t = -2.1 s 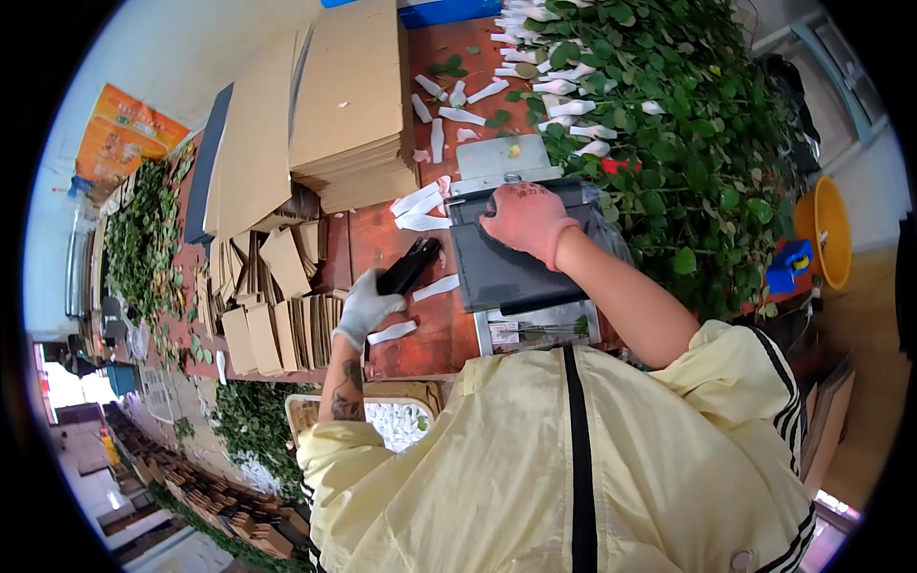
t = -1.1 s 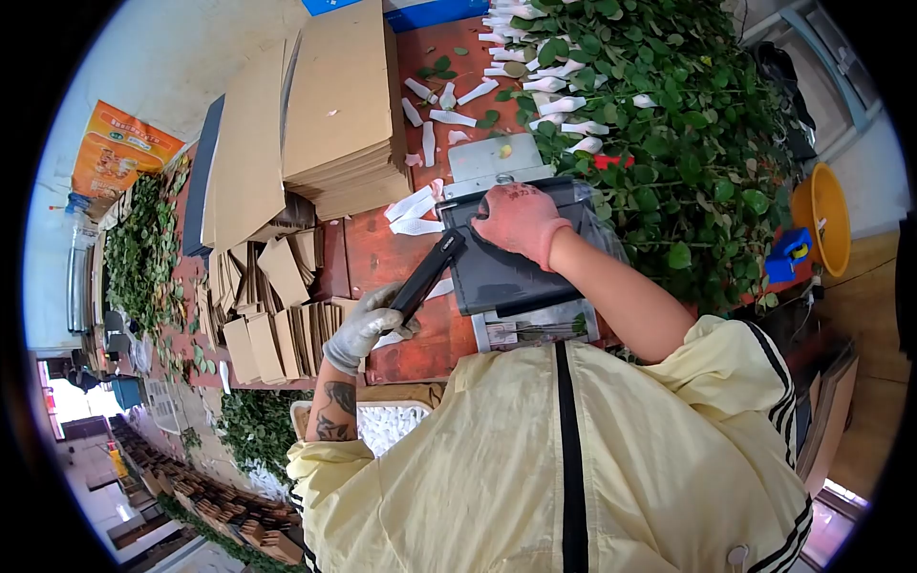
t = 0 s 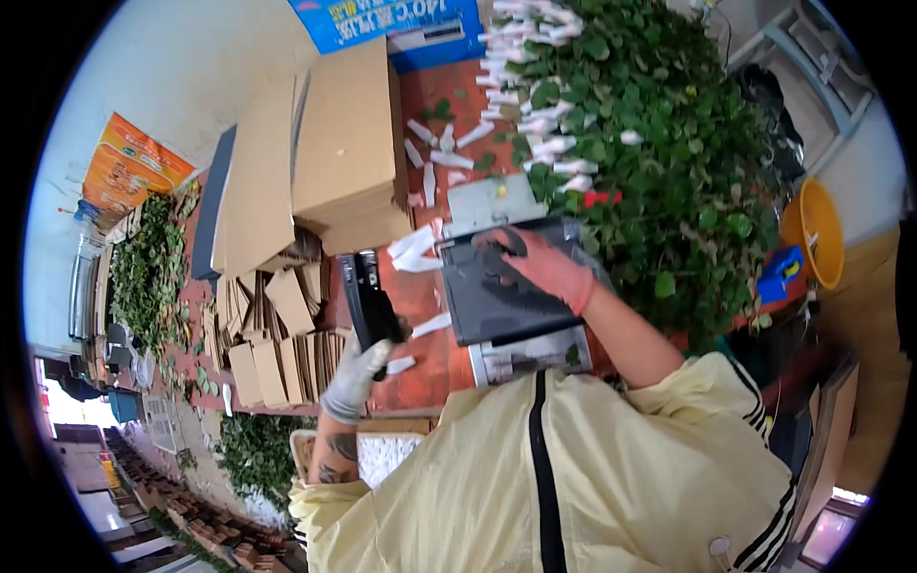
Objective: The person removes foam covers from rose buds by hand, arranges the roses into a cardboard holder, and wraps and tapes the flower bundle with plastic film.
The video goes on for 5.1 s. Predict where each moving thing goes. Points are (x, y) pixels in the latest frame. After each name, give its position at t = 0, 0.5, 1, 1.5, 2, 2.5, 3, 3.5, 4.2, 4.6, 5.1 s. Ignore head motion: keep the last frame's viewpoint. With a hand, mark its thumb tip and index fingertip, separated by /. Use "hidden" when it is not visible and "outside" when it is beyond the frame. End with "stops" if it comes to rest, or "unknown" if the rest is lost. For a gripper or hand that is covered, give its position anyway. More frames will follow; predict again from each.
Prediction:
black plier stapler: (370, 302) (499, 248) (776, 238) (606, 308) (637, 237) (627, 258) (625, 252) (615, 251) (610, 256) (672, 246) (351, 287)
black film-wrapped rose bundle: (510, 284) (560, 269) (540, 283) (534, 277) (530, 279) (532, 279) (530, 277) (532, 277) (532, 278) (522, 286) (488, 287)
left hand: (391, 343)/(395, 312) (527, 262)/(502, 219) (545, 263)/(526, 248) (542, 250)/(523, 249) (542, 250)/(524, 250) (541, 248)/(524, 249) (539, 248)/(531, 243) (537, 247)/(527, 246) (541, 251)/(528, 246) (547, 262)/(551, 218) (381, 287)/(319, 248)
right hand: (496, 258)/(488, 241) (518, 315)/(520, 230) (736, 312)/(733, 205) (659, 333)/(622, 283) (648, 279)/(622, 240) (661, 279)/(643, 246) (656, 263)/(638, 236) (648, 259)/(629, 245) (648, 267)/(636, 246) (713, 232)/(696, 217) (507, 290)/(507, 266)

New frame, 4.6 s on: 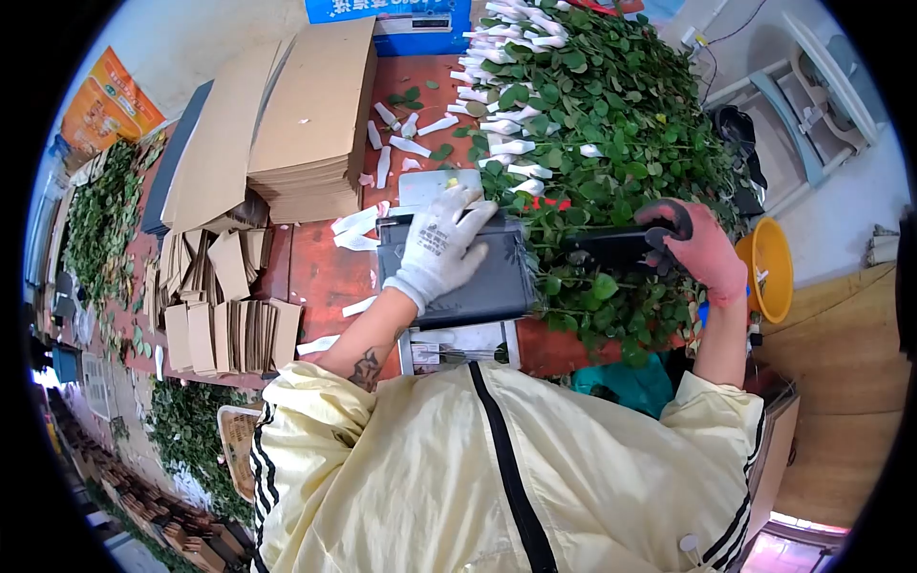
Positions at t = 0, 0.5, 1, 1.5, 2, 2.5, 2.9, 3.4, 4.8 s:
black plier stapler: (613, 249) (286, 248) (309, 240) (333, 230) (299, 309) (319, 319) (330, 318) (319, 286) hidden
black film-wrapped rose bundle: (456, 269) (426, 267) (436, 272) (440, 271) (438, 274) (441, 269) (438, 269) (436, 268) (484, 274)
left hand: (485, 251)/(494, 208) (317, 251)/(264, 205) (327, 251)/(296, 217) (341, 232)/(317, 206) (300, 325)/(280, 279) (312, 341)/(293, 295) (328, 320)/(310, 300) (331, 299)/(314, 259) (475, 279)/(460, 241)
right hand: (656, 240)/(641, 225) (440, 273)/(444, 249) (457, 246)/(464, 222) (458, 247)/(466, 222) (461, 241)/(463, 222) (456, 239)/(464, 223) (454, 241)/(462, 223) (439, 249)/(457, 239) (737, 304)/(728, 307)

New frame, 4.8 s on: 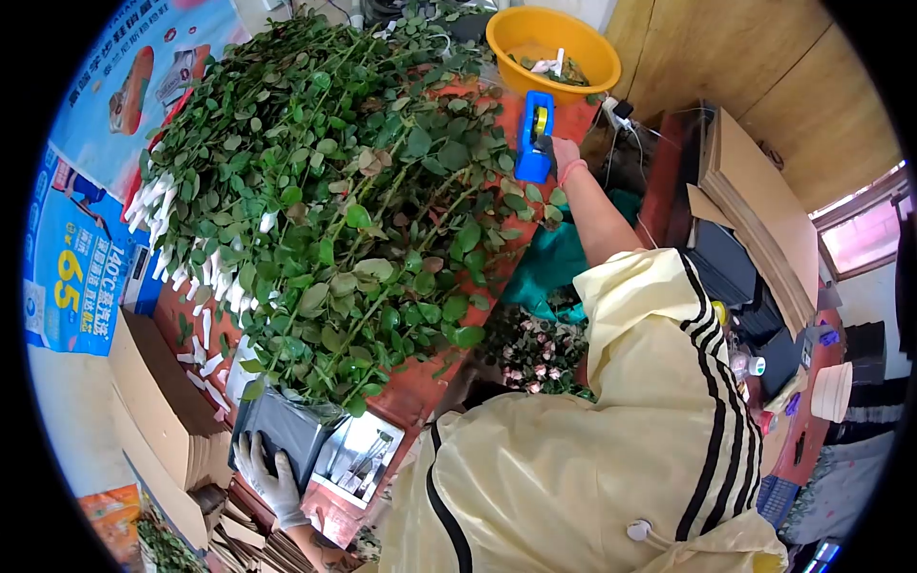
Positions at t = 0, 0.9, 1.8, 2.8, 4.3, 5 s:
black film-wrapped rose bundle: (287, 434) (267, 456) (264, 470) (280, 440) hidden hidden
strip of clear tape: hidden hidden hidden hidden (535, 228) (443, 231)
left hand: (280, 451)/(254, 435) (280, 463)/(255, 449) (265, 477)/(241, 466) (264, 443)/(242, 426) (539, 160)/(536, 168) (344, 117)/(357, 127)
right hand: (541, 127)/(538, 140) (365, 328)/(349, 302) (252, 441)/(243, 430) (467, 261)/(459, 237) (540, 290)/(539, 286) (535, 330)/(526, 289)

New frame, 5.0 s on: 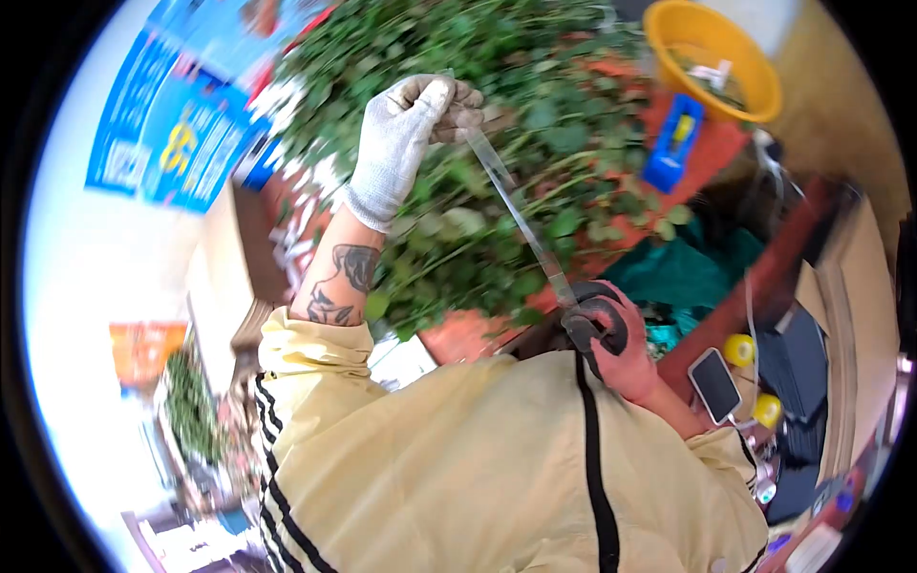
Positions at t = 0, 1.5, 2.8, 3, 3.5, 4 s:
black film-wrapped rose bundle: hidden (356, 338) (331, 332) (314, 339) (321, 340) (324, 341)
strip of clear tape: (519, 215) (372, 325) (350, 328) (351, 326) (361, 337) (404, 337)
left hand: (440, 81)/(459, 91) (361, 264)/(369, 262) (286, 352)/(298, 336) (306, 363)/(289, 348) (372, 344)/(366, 341) (372, 339)/(369, 339)
right hand: (580, 342)/(589, 299) (374, 384)/(374, 365) (372, 368)/(374, 359) (377, 363)/(378, 355) (381, 371)/(387, 359) (426, 365)/(436, 360)

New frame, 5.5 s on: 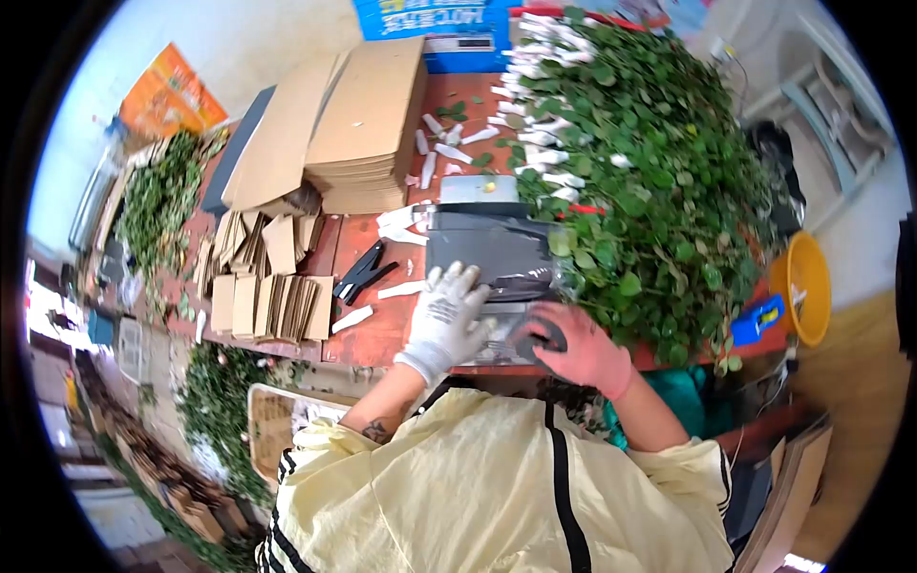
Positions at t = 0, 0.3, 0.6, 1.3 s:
black film-wrapped rose bundle: (494, 258) (465, 247) (467, 262) (505, 232)
left hand: (492, 321)/(483, 288) (472, 331)/(474, 295) (392, 316)/(396, 297) (400, 220)/(449, 227)
right hand: (524, 349)/(522, 329) (409, 260)/(403, 248) (440, 273)/(435, 273) (422, 286)/(427, 261)

